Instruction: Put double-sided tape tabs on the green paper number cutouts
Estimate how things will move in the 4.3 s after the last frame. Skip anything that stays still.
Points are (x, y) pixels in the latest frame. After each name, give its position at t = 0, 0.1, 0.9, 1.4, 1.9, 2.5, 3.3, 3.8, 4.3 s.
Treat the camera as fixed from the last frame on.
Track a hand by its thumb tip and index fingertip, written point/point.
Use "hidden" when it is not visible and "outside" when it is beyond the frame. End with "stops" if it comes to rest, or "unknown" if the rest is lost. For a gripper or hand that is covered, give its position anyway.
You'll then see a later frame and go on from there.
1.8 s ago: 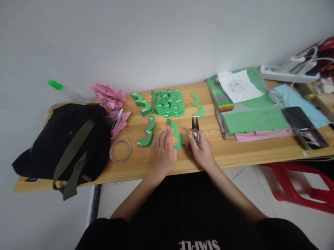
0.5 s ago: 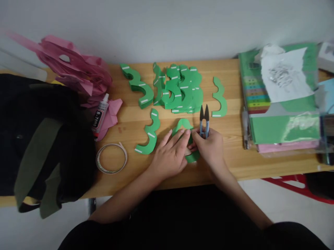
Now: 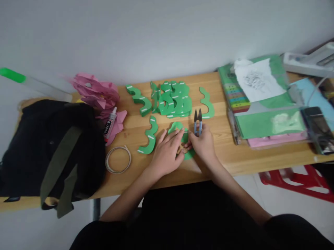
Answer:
blue-handled thread snips: (198, 123) (201, 123) (206, 136) (199, 135) (199, 135) (200, 134) (202, 135) (227, 92) (213, 80)
green paper number 3 cutout: (184, 139) (184, 139) (186, 141) (184, 138) (185, 137) (185, 137) (186, 139) (197, 94) (185, 99)
left hand: (181, 150)/(185, 131) (180, 149)/(187, 133) (189, 159)/(189, 152) (189, 157)/(189, 149) (188, 157)/(188, 147) (189, 156)/(188, 147) (190, 152)/(182, 135) (166, 120)/(159, 107) (172, 116)/(169, 105)
right hand: (187, 132)/(192, 127) (189, 131)/(191, 127) (195, 145)/(200, 150) (192, 143)/(195, 148) (192, 143)/(194, 148) (190, 144)/(196, 144) (191, 144)/(196, 149) (206, 108)/(211, 114) (200, 94)/(201, 103)

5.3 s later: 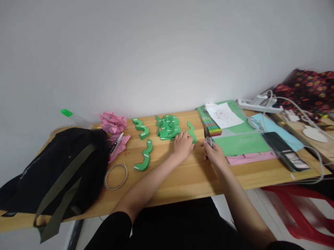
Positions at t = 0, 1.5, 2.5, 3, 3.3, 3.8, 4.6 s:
blue-handled thread snips: hidden (211, 143) (184, 152) (187, 148) (185, 167) (186, 179) (190, 172)
double-sided tape roll: (116, 176) (116, 176) (116, 176) (117, 172) (141, 186) (166, 189) (164, 188)
green paper number 3 cutout: (192, 132) (179, 153) (174, 169) (170, 168) stops
left hand: (193, 145)/(191, 141) (165, 158)/(165, 161) (137, 175)/(137, 177) (124, 172)/(127, 167) (137, 181)/(138, 168) (170, 192)/(170, 168) (167, 189)/(161, 157)

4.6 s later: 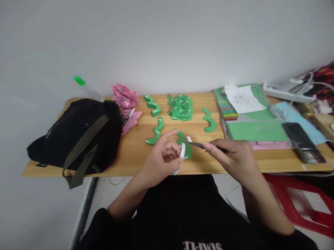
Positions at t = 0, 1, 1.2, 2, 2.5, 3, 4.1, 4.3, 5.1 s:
blue-handled thread snips: (206, 147) (198, 157) (197, 157) (201, 140) (196, 137) (194, 135) (197, 147) (195, 150) (190, 141)
double-sided tape roll: (179, 158) (129, 145) stops
small white tape piece: (189, 139) (184, 151) (185, 151) (188, 127) (189, 126) (187, 127) (186, 128) (186, 130) (172, 129)
left hand: (182, 159)/(176, 131) (182, 148)/(180, 152) (184, 149)/(182, 154) (188, 128)/(185, 128) (190, 128)/(188, 128) (189, 129)/(187, 129) (186, 140)/(186, 129) (184, 145)/(188, 132) (179, 147)/(173, 132)
right hand: (203, 145)/(205, 153) (194, 163)/(207, 156) (195, 161)/(206, 155) (206, 136)/(199, 149) (199, 133)/(194, 148) (198, 132)/(194, 148) (195, 148)/(198, 155) (194, 151)/(197, 157) (180, 142)/(184, 145)

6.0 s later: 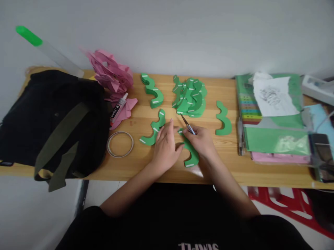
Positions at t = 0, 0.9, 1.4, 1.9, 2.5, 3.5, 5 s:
blue-handled thread snips: (189, 126) (185, 126) (207, 126) (208, 143) (192, 144) (215, 147) (220, 167)
double-sided tape roll: (120, 144) (120, 144) (120, 144) (120, 144) (120, 144) (120, 144) (198, 213)
small white tape piece: (172, 120) (181, 128) (187, 133) hidden hidden (189, 152) (189, 152)
left hand: (182, 143)/(175, 117) (180, 144)/(181, 125) (186, 151)/(188, 136) (186, 166)/(188, 154) (189, 171)/(185, 151) (129, 155)/(129, 152) (200, 218)/(199, 183)
right hand: (182, 130)/(182, 135) (183, 130)/(182, 133) (197, 130)/(193, 135) (196, 148)/(199, 152) (189, 147)/(188, 150) (210, 150)/(210, 152) (215, 177)/(201, 157)

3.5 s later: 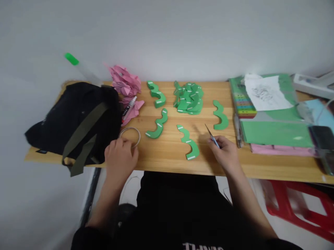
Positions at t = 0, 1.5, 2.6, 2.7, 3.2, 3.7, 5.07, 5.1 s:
blue-handled thread snips: (212, 137) (211, 143) (206, 133) (208, 132) (201, 135) (205, 134) stops
double-sided tape roll: (130, 138) (189, 168) (152, 145) (131, 141) (128, 143) stops
small white tape piece: hidden hidden hidden hidden (179, 143) (192, 141) (198, 127) (197, 127)
left hand: (136, 145)/(136, 143) (193, 180)/(192, 152) (157, 157)/(149, 123) (139, 149)/(131, 121) (171, 158)/(177, 138) (187, 149)/(195, 137) (200, 132)/(198, 133) (199, 132)/(198, 133)
right hand: (207, 140)/(209, 143) (205, 148)/(197, 139) (205, 131)/(210, 144) (209, 129)/(211, 143) (204, 135)/(196, 147) (193, 143)/(195, 147) (209, 136)/(198, 148) (209, 136)/(199, 148)

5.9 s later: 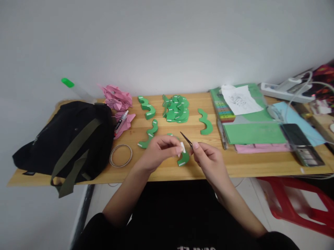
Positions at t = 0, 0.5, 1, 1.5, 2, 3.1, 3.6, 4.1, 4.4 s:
blue-handled thread snips: (190, 143) (196, 150) (195, 150) (193, 152) (210, 136) (215, 123) (211, 124) (210, 125) (218, 124)
green paper number 3 cutout: (205, 122) (205, 122) (205, 122) (205, 122) (205, 122) (205, 129) (203, 129) (203, 129) (206, 129)
small white tape piece: (183, 147) (182, 128) (188, 131) (184, 124) (187, 121) (199, 118) (200, 121) (203, 122) (205, 123)
left hand: (186, 149)/(181, 151) (182, 141)/(183, 130) (182, 143)/(189, 133) (179, 144)/(187, 127) (190, 140)/(188, 124) (200, 141)/(201, 117) (201, 141)/(202, 119) (201, 140)/(206, 127) (204, 137)/(207, 124)
right hand: (193, 142)/(192, 158) (194, 152)/(196, 155) (196, 152)/(200, 152) (191, 153)/(199, 153) (200, 142)/(201, 140) (209, 127)/(210, 132) (206, 128)/(206, 132) (205, 128)/(205, 132) (210, 125)/(211, 127)

